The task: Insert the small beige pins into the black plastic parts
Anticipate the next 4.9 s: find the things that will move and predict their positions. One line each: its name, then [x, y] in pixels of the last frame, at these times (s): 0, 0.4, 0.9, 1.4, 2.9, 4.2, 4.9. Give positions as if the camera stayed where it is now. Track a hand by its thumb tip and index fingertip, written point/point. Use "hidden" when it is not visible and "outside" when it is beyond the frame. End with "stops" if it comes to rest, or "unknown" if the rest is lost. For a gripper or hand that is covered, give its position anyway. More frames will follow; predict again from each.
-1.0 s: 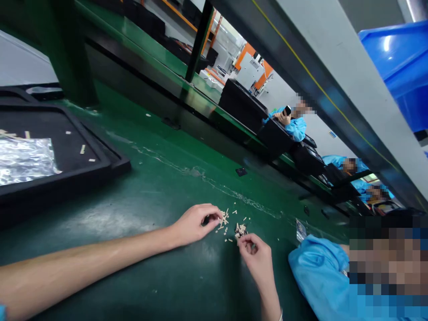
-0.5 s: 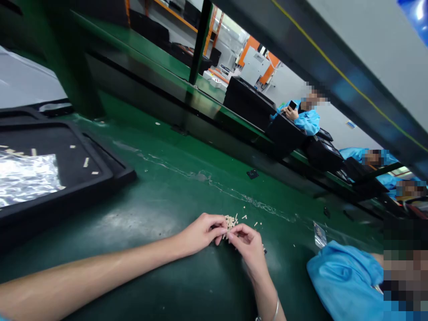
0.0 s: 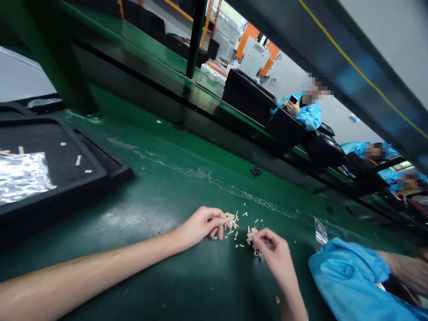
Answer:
left hand: [227, 221]/[228, 228] [227, 219]/[231, 223] [229, 219]/[230, 223] [228, 222]/[228, 227] [226, 222]/[225, 228] [222, 224]/[223, 233] [224, 213]/[217, 225]
right hand: [252, 235]/[254, 243] [236, 227]/[235, 231] [229, 223]/[226, 228] [231, 223]/[230, 228] [244, 220]/[242, 221] [229, 228]/[225, 228] [232, 225]/[229, 224]

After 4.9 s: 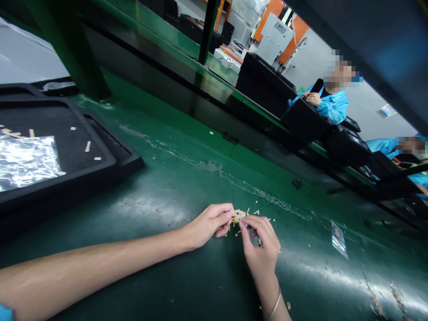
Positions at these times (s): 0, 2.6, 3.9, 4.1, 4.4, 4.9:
black plastic part: [230, 138] [230, 138] [249, 231] [248, 227] [242, 227] [241, 224]
small beige pin: [236, 220] [227, 230] [249, 221] [247, 224] [243, 226] [238, 225]
left hand: [237, 212]/[229, 224] [245, 143]/[245, 137] [237, 224]/[233, 222] [239, 224]/[232, 222] [237, 230]/[225, 225] [233, 234]/[224, 231]
right hand: [244, 225]/[241, 224] [233, 236]/[229, 237] [253, 222]/[252, 226] [251, 223]/[249, 229] [245, 224]/[246, 230] [241, 225]/[242, 230]

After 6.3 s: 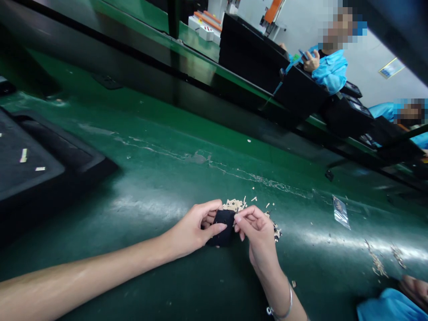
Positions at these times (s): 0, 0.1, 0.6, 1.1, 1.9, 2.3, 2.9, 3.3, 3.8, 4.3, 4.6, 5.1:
black plastic part: [223, 226] [224, 226] [228, 227] [220, 223] [219, 229] [225, 216] [240, 140] [251, 144] stops
small beige pin: [235, 217] [235, 214] [239, 223] [232, 228] [235, 230] hidden hidden hidden hidden hidden hidden hidden
left hand: [229, 227]/[219, 224] [229, 225]/[221, 222] [231, 224]/[224, 214] [223, 226]/[238, 207] [224, 228]/[241, 212] [226, 217]/[234, 197] [237, 135]/[230, 121] [220, 284]/[251, 272] [224, 258]/[244, 251] [224, 233]/[231, 234] [225, 260]/[242, 249] [224, 266]/[246, 252]
right hand: [235, 215]/[239, 219] [237, 213]/[240, 213] [239, 220]/[242, 223] [232, 226]/[235, 227] [235, 228]/[237, 230] [238, 219]/[240, 217] [272, 199]/[268, 203] [274, 209]/[270, 211] [267, 217]/[270, 222] [274, 218]/[273, 224] [274, 218]/[277, 218] [266, 226]/[265, 224]

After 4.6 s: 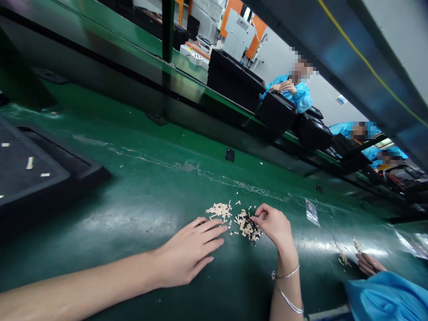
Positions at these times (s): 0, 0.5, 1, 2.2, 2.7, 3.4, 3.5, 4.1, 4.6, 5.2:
left hand: [211, 255]/[227, 244] [211, 262]/[230, 248] [209, 240]/[205, 246] [212, 235]/[219, 236] [213, 235]/[211, 243] [213, 225]/[210, 236] [215, 227]/[210, 238] [209, 209]/[204, 217] [212, 220]/[203, 229] [211, 224]/[207, 224]
right hand: [255, 218]/[257, 218] [248, 226]/[247, 224] [237, 235]/[241, 239] [234, 225]/[237, 228] [212, 230]/[216, 230] [227, 240]/[232, 242] [219, 241]/[220, 232] [233, 236]/[239, 242] [233, 237]/[228, 243] [219, 217]/[219, 222]

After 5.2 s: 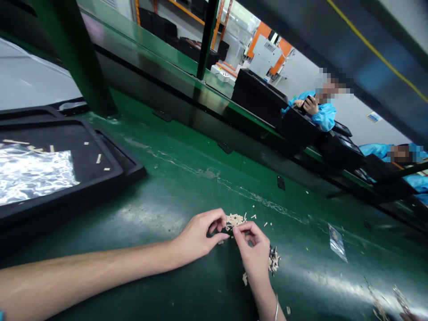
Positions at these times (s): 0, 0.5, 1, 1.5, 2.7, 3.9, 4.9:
left hand: [227, 235]/[223, 234] [224, 233]/[219, 242] [228, 231]/[222, 242] [233, 233]/[227, 241] stops
right hand: [235, 229]/[235, 235] [231, 235]/[224, 239] [234, 232]/[231, 234] [230, 235]/[229, 235] [236, 232]/[233, 232] [233, 238]/[227, 236] [232, 237]/[226, 235]

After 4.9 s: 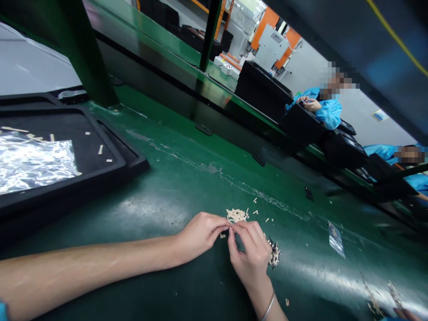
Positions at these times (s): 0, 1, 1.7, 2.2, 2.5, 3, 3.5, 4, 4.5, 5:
black plastic part: [204, 129] [204, 129] [204, 129] [224, 136] [243, 180] [238, 233] [234, 230] stops
small beige pin: [230, 226] [226, 236] [236, 231] [236, 229] [245, 223] [243, 225] [243, 223] [243, 224] [242, 223] [246, 217]
left hand: [227, 226]/[233, 234] [229, 234]/[220, 236] [221, 138]/[225, 130] [224, 138]/[221, 138] [236, 176]/[229, 173] [240, 229]/[234, 221] stops
right hand: [235, 231]/[229, 230] [233, 241]/[229, 240] [241, 235]/[238, 237] [244, 237]/[242, 231] [248, 223]/[245, 225] [245, 222]/[246, 226] [243, 223]/[245, 227] [243, 222]/[245, 226] [243, 223]/[244, 227] [248, 219]/[247, 222]

